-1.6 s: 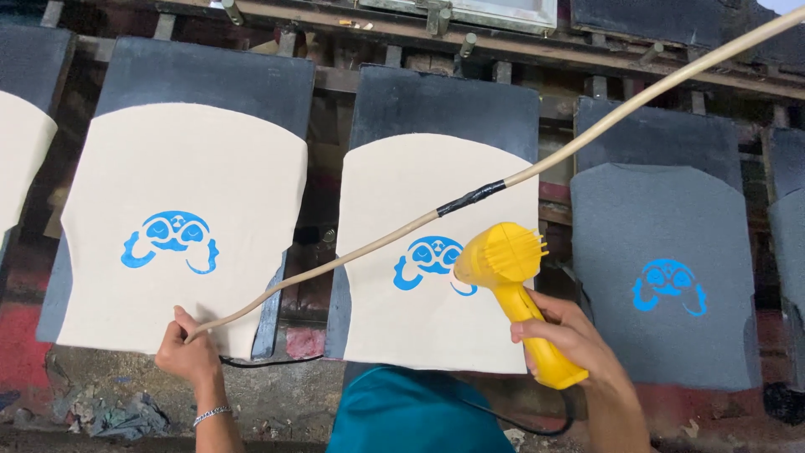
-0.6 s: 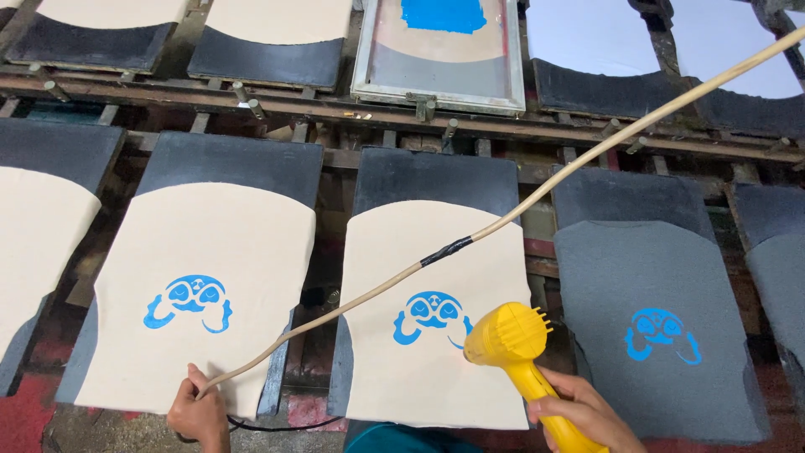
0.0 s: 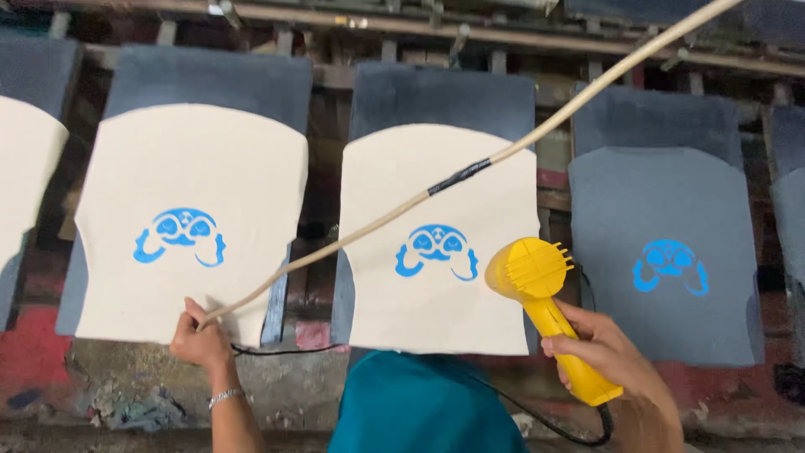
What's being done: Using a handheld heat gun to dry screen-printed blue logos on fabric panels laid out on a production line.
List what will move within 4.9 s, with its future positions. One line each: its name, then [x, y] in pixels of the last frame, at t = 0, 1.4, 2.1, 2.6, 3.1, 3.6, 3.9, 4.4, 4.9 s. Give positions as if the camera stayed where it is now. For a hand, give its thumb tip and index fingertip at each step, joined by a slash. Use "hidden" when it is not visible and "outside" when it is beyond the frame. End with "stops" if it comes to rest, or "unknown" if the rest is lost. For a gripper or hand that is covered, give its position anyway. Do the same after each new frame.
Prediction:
yellow heat gun: [538, 296] [495, 257] [501, 270] [307, 272] [135, 249] [103, 240] [94, 241] [107, 246] [88, 235]
beige power cable with black tape: [428, 194] [452, 184] [458, 212] [323, 332] [226, 350] [192, 338] [171, 264] [152, 267] [164, 259]
left hand: [187, 300]/[212, 327] [190, 303]/[211, 322] [203, 302]/[222, 326] [119, 355]/[131, 386] outside outside outside outside outside
right hand: [540, 347]/[524, 314] [487, 306]/[486, 272] [509, 319]/[501, 303] [318, 317]/[319, 299] [130, 297]/[146, 272] [88, 294]/[118, 265] [64, 292]/[123, 260] [83, 298]/[130, 268] [59, 286]/[116, 253]

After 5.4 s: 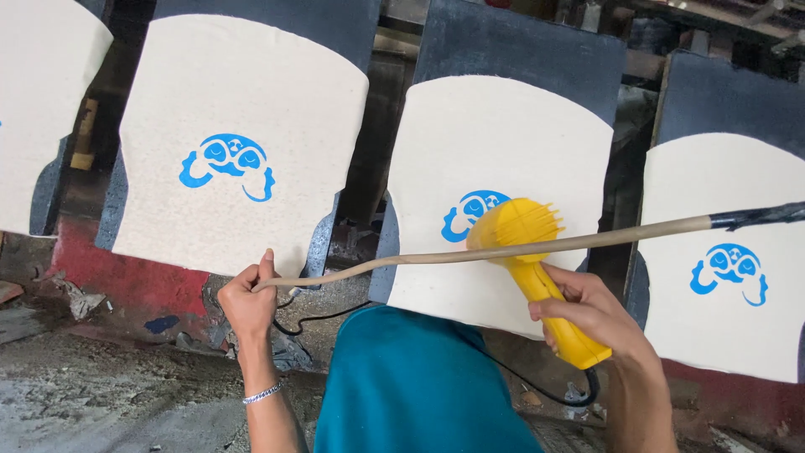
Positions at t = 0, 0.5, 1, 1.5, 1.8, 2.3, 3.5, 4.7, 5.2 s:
yellow heat gun: [526, 258] [535, 209] [525, 219] [544, 195] [550, 201] [569, 231] [601, 261] [571, 274] [516, 237]
beige power cable with black tape: [535, 248] [550, 220] [560, 230] [566, 227] [571, 231] [576, 218] [565, 238] [558, 239] [517, 262]
left hand: [270, 254]/[282, 282] [271, 251]/[280, 282] [274, 256]/[283, 285] [274, 259]/[281, 287] [280, 261]/[284, 292] [286, 256]/[293, 287] [308, 261]/[295, 301] [285, 268]/[290, 298] [276, 280]/[286, 306]
right hand: [522, 300]/[513, 276] [524, 264]/[522, 244] [524, 260]/[517, 243] [530, 248]/[528, 224] [541, 254]/[541, 238] [560, 274]/[556, 245] [592, 316]/[581, 290] [570, 324]/[557, 288] [516, 294]/[515, 284]

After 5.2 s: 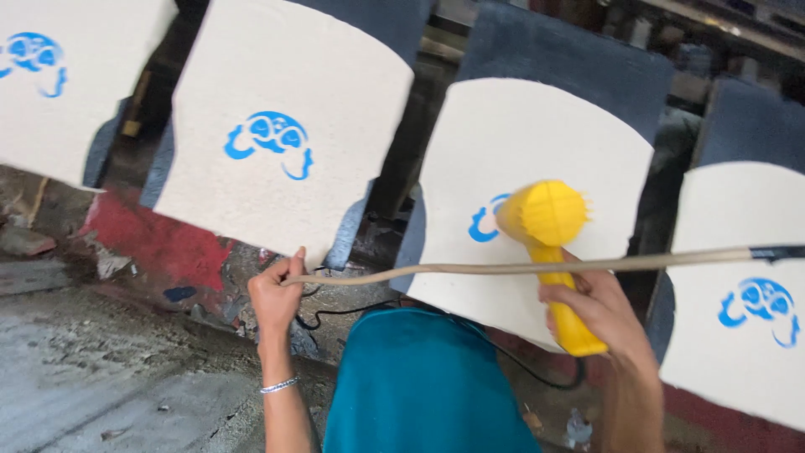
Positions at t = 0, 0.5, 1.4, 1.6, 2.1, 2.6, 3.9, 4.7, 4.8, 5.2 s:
yellow heat gun: [545, 239] [525, 245] [541, 238] [528, 260] [537, 219] [642, 171] [308, 130] [274, 157] [267, 131] [251, 106]
beige power cable with black tape: [541, 267] [520, 283] [533, 280] [526, 284] [547, 302] [548, 322] [265, 317] [269, 311] [279, 311] [301, 333]
left hand: [302, 256]/[308, 282] [295, 266]/[298, 296] [294, 261]/[298, 287] [296, 263]/[296, 294] [317, 273]/[317, 308] [394, 304]/[378, 338] [230, 281]/[172, 291] [239, 275]/[175, 288] [243, 275]/[180, 290] [266, 292]/[215, 302]
right hand: [540, 295]/[538, 286] [535, 295]/[526, 254] [541, 293]/[529, 265] [538, 307]/[531, 297] [539, 277]/[531, 253] [607, 245]/[604, 210] [307, 181]/[307, 167] [282, 187]/[281, 182] [276, 175]/[276, 162] [275, 148]/[271, 140]

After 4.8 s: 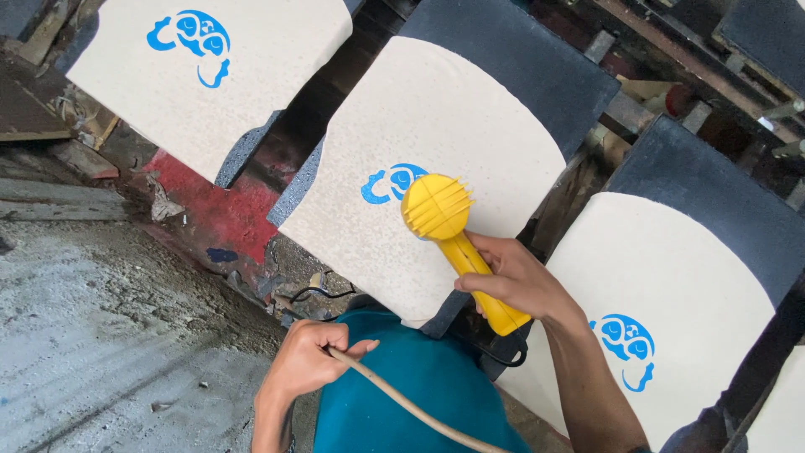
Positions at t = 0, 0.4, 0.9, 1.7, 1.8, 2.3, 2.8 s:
yellow heat gun: [450, 233] [451, 213] [483, 212] [459, 218] [453, 196] [451, 186] [436, 189]
beige power cable with black tape: [409, 406] [417, 426] outside outside outside [368, 416] [355, 383]
left hand: [373, 350]/[319, 355] [385, 367]/[343, 371] [407, 388]/[360, 389] [380, 380]/[329, 386] [383, 384]/[331, 388] [325, 349]/[273, 348] [281, 305]/[228, 296]
right hand: [458, 290]/[443, 258] [467, 267]/[453, 244] [485, 268]/[470, 225] [465, 272]/[451, 240] [450, 248]/[442, 217] [446, 246]/[438, 208] [422, 242]/[423, 214]

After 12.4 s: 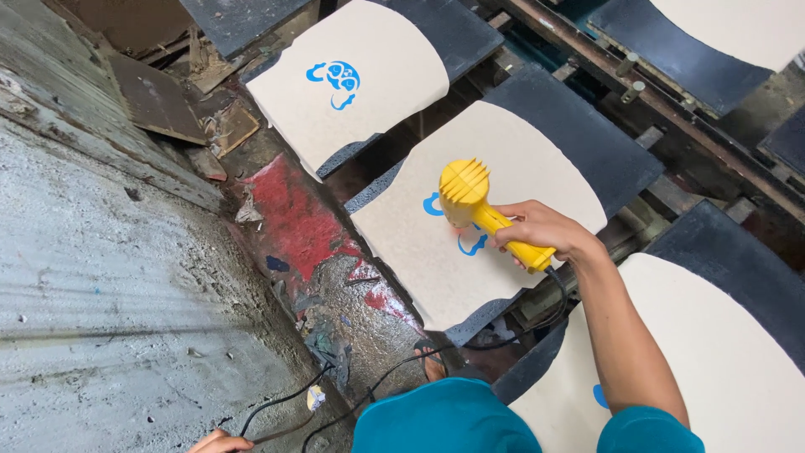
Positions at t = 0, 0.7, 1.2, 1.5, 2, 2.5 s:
yellow heat gun: [475, 205] [485, 192] [495, 228] [513, 227] [471, 164] [529, 279]
left hand: [249, 451]/[256, 446] [247, 441]/[253, 436] [247, 435]/[257, 431] [238, 432]/[252, 438] [244, 439]/[244, 440] [245, 378]/[231, 398]
right hand: [493, 240]/[475, 225] [493, 229]/[478, 213] [514, 268]/[494, 238] [528, 265]/[508, 236] [477, 198]/[465, 185] [533, 344]/[525, 323]

